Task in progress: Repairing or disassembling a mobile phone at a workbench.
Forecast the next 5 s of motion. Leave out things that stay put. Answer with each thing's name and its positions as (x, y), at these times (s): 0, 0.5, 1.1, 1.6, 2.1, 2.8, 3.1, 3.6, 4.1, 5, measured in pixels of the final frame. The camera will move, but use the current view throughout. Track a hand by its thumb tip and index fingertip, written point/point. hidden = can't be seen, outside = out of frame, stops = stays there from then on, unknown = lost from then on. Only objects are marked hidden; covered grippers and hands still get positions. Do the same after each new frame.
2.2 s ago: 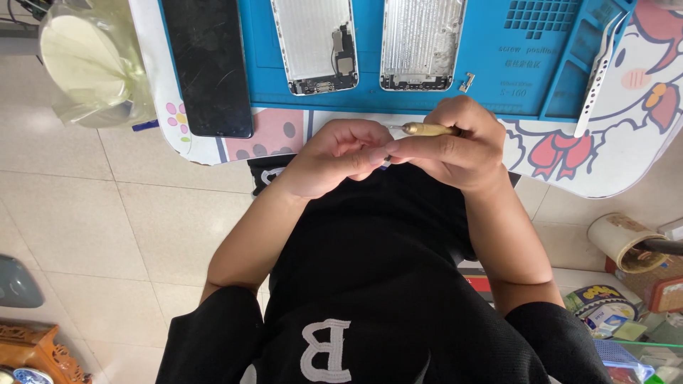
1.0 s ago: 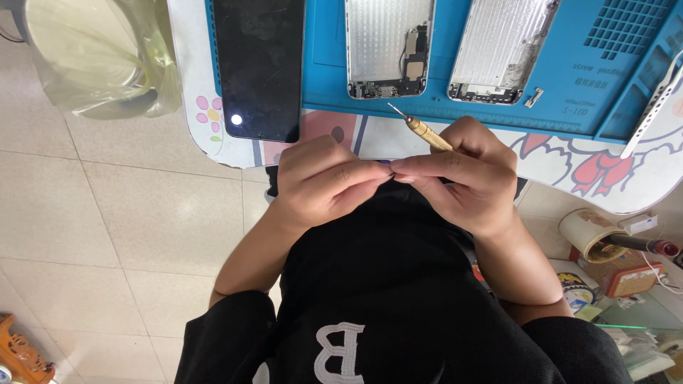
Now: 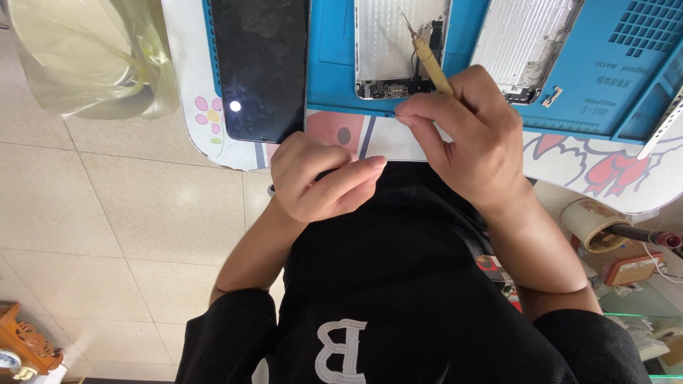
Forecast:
gold precision screwdriver: (435, 73) (431, 49) (419, 51) (418, 50) (416, 51) (455, 54) (439, 67) (431, 72) (427, 53) (425, 55)
tiny black phone part: (397, 115) (391, 95) (390, 94) (391, 92) (390, 91) hidden hidden hidden hidden hidden
left hand: (378, 165)/(379, 158) (386, 148)/(394, 139) (397, 149)/(385, 103) (398, 146)/(387, 103) (400, 147)/(390, 99) (396, 147)/(386, 95) (393, 137)/(388, 94) (390, 134)/(395, 96) stops
right hand: (403, 112)/(409, 105) (403, 96)/(408, 91) (401, 95)/(407, 94) (400, 91)/(406, 89) (401, 92)/(409, 93) (432, 93)/(428, 85) (422, 103)/(415, 94) (414, 104)/(410, 95) (414, 97)/(416, 92) (417, 100)/(416, 96)

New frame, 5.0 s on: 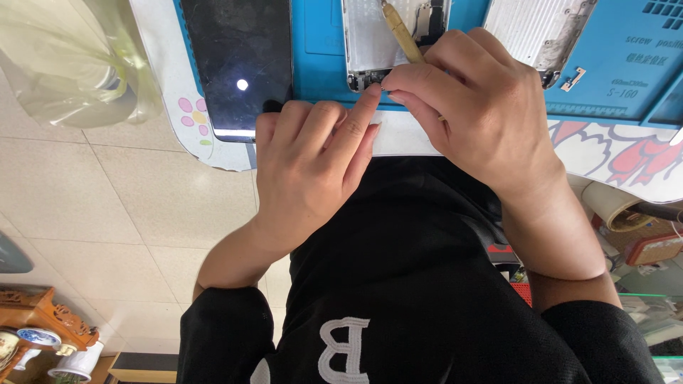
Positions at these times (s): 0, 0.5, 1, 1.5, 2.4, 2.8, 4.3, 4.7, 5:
gold precision screwdriver: (407, 43) (459, 51) (467, 50) (480, 46) (424, 49) (413, 45) (496, 66) (518, 56) (516, 58)
tiny black phone part: hidden hidden hidden hidden (377, 92) (375, 92) (368, 153) (365, 143) (389, 114)
silver phone housing with speaker and logo: (395, 33) (395, 33) (393, 37) (396, 33) (391, 35) (393, 35) (403, 61) (403, 61) (400, 8)
left hand: (378, 130)/(377, 88) (377, 124)/(376, 89) (377, 107)/(375, 84) (370, 113)/(360, 97) (375, 105)/(368, 94) (380, 106)/(362, 89) (359, 161)/(365, 154) (364, 151)/(360, 136) (388, 112)/(380, 112)
right hand: (401, 93)/(398, 90) (421, 94)/(426, 85) (426, 93)/(430, 83) (457, 79)/(433, 71) (393, 100)/(387, 81) (392, 104)/(393, 92) (482, 87)/(463, 92) (499, 80)/(477, 84) (472, 92)/(488, 95)

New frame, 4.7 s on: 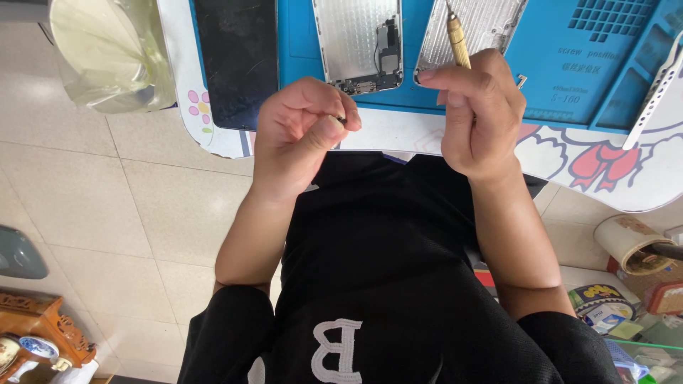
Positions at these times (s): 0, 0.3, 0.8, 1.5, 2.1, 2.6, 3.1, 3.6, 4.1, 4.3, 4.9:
gold precision screwdriver: (461, 53) (465, 61) (487, 28) (607, 53) (585, 72) stops
tiny black phone part: (340, 119) (363, 102) hidden hidden hidden (445, 167) (427, 159) (428, 160) (419, 158) (414, 166) (399, 155)
silver phone housing with speaker and logo: (359, 35) (363, 12) outside stops
left hand: (339, 124)/(337, 115) (362, 101)/(355, 98) (366, 95)/(361, 92) (415, 121)/(412, 118) (459, 153)/(459, 145) (435, 169)/(435, 162) (415, 170)/(419, 154) (411, 173)/(427, 153) (399, 169)/(411, 151) (399, 174)/(407, 153) (395, 156)/(391, 142)
right hand: (451, 76)/(432, 77) (436, 91)/(445, 89) (455, 73)/(464, 70) (610, 68)/(618, 64) (559, 104)/(586, 84) (453, 172)/(462, 162) (434, 160)/(437, 152) (428, 163)/(433, 155) (419, 163)/(424, 151) (417, 168)/(422, 158) (406, 151)/(411, 145)

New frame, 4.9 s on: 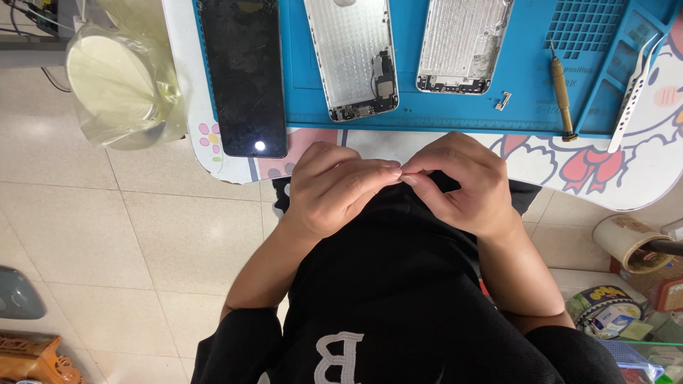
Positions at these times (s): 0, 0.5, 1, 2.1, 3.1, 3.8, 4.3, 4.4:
tiny black phone part: (401, 177) (403, 175) (396, 174) (357, 121) (377, 127) (423, 125) (378, 125) (367, 124)
silver phone housing with speaker and logo: (351, 47) (351, 47) (351, 47) (351, 47) (368, 87) (377, 82) stops
left hand: (399, 178)/(394, 167) (396, 177)/(397, 165) (395, 177)/(387, 168) (344, 144)/(343, 136) (355, 136)/(350, 135) (351, 127)/(354, 124) (361, 131)/(338, 106) (350, 140)/(323, 116)
right hand: (406, 172)/(412, 167) (405, 172)/(414, 166) (402, 169)/(412, 161) (370, 125)/(370, 120) (386, 130)/(392, 125) (425, 123)/(435, 116) (384, 127)/(393, 121) (377, 127)/(380, 123)

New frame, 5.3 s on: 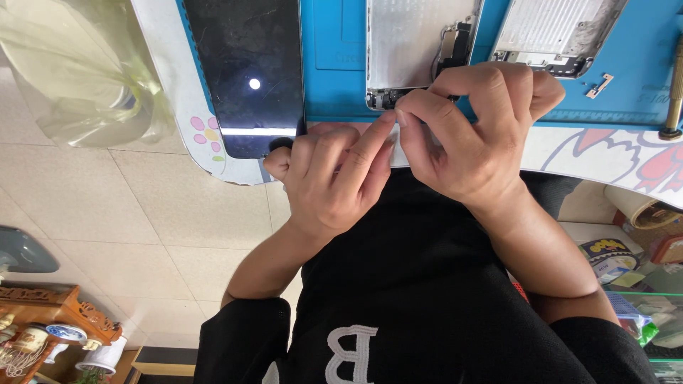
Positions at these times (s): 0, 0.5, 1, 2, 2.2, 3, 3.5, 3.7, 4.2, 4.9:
gold precision screwdriver: (677, 85) (677, 85) (677, 85) (677, 85) (680, 96) (625, 103) (567, 144) (557, 139) (567, 138) (574, 147)
left hand: (391, 143)/(385, 115) (370, 133)/(385, 101) (371, 133)/(389, 112) (393, 157)/(385, 117) (400, 162)/(393, 122) (421, 169)/(429, 142) (418, 154)/(422, 132) (426, 133)/(438, 123) (466, 128)/(477, 106) (470, 136)/(477, 122)
right hand: (417, 110)/(412, 110) (436, 114)/(437, 95) (445, 125)/(448, 122) (661, 130)/outside (650, 127)/outside (597, 125)/(625, 120) (554, 139)/(544, 132) (545, 131)/(537, 128) (562, 139)/(547, 129) (576, 153)/(545, 133)

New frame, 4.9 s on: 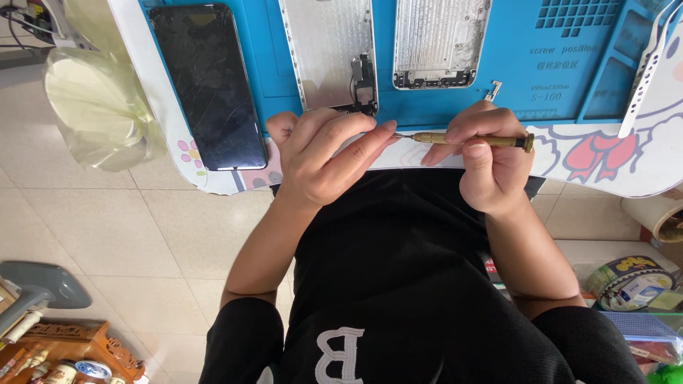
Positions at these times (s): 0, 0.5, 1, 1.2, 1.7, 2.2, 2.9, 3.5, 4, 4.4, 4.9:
gold precision screwdriver: (465, 140) (468, 144) (463, 146) (464, 146) (464, 145) (466, 145) (442, 133) (413, 117) (394, 135) stops
silver phone housing with speaker and logo: (330, 49) (330, 49) (330, 49) (330, 49) (330, 49) (330, 49) (326, 74) (341, 82) stops
left hand: (398, 140)/(393, 128) (397, 138)/(385, 131) (395, 139)/(385, 131) (396, 140)/(386, 132) (395, 140)/(386, 133) (399, 143)/(387, 133) (328, 139)/(318, 123) (315, 137)/(319, 123) stops
right hand: (473, 145)/(458, 133) (475, 152)/(461, 139) (463, 154)/(453, 143) (469, 155)/(457, 143) (466, 154)/(457, 142) (471, 155)/(459, 142) (424, 132)/(429, 124) (391, 117)/(397, 105) (356, 137)/(369, 125) stops

